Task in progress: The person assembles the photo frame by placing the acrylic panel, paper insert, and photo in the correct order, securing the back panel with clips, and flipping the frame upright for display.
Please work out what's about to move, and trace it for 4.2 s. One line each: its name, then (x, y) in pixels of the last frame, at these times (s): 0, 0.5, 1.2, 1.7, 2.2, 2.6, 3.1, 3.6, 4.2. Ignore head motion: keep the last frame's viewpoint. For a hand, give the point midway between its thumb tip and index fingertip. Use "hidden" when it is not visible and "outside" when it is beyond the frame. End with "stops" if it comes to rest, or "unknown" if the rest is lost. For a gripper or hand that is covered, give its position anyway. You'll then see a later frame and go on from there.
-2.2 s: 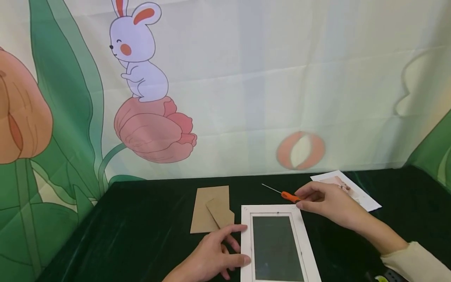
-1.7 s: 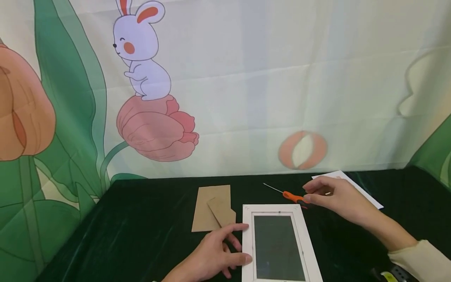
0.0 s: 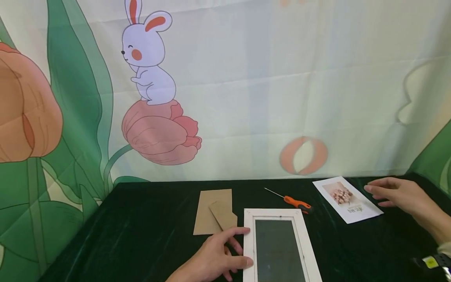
flower photo print with white border: (347, 199) (347, 199) (346, 200) (345, 195) (343, 187) (338, 186) (338, 201) (331, 207) (329, 195)
right hand: (357, 181) (357, 191) (356, 199) (355, 189) (351, 179) (345, 177) (336, 183) (327, 189) (335, 180)

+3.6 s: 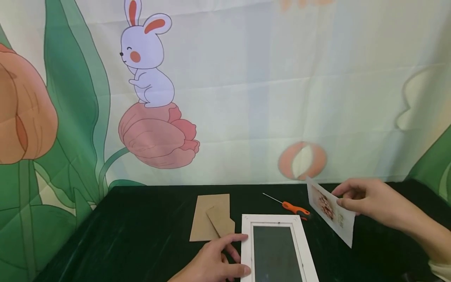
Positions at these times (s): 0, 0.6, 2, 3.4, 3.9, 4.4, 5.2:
flower photo print with white border: (331, 212) (330, 200) (319, 231) (288, 240) (279, 246) (279, 252) (278, 255)
right hand: (327, 194) (334, 185) (315, 212) (276, 224) (263, 240) (256, 250) (255, 251)

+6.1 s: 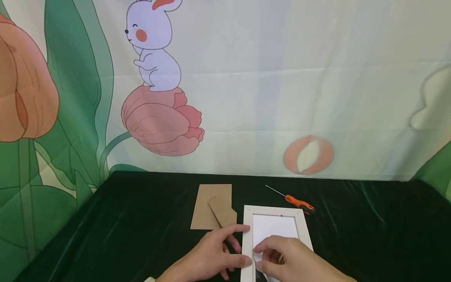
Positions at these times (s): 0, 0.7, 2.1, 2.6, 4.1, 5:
right hand: (255, 251) (278, 218) (292, 217) (284, 213) (230, 191) (227, 200)

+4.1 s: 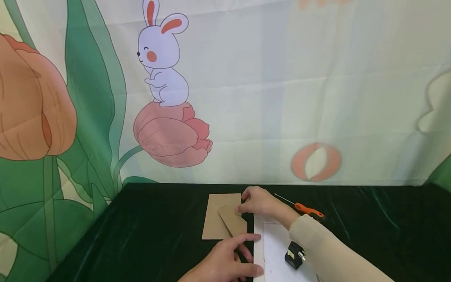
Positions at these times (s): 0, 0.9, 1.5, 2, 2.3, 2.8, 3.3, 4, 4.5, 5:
brown cardboard back panel with stand: (223, 215) (223, 215) (223, 216) (223, 216) (224, 216) (222, 212) (222, 206) (247, 186) (267, 197) (283, 209)
right hand: (239, 200) (236, 208) (235, 212) (230, 212) (232, 207) (232, 208) (234, 199) (261, 187) (280, 195) (296, 207)

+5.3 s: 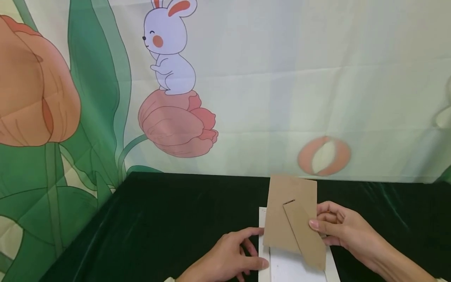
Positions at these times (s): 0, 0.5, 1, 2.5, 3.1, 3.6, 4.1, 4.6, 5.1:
brown cardboard back panel with stand: (292, 214) (293, 225) (295, 236) (292, 244) (295, 248) stops
right hand: (305, 211) (307, 221) (309, 228) (311, 238) (315, 244) (315, 246) (314, 246) (307, 227) (304, 220)

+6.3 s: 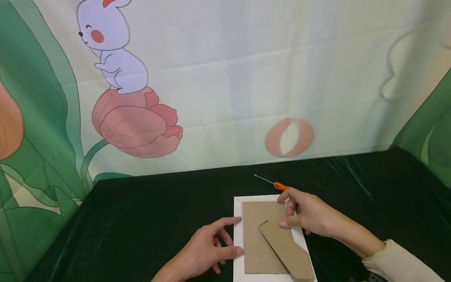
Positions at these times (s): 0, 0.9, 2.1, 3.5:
right hand: (274, 207) (272, 205) (268, 199) (264, 204)

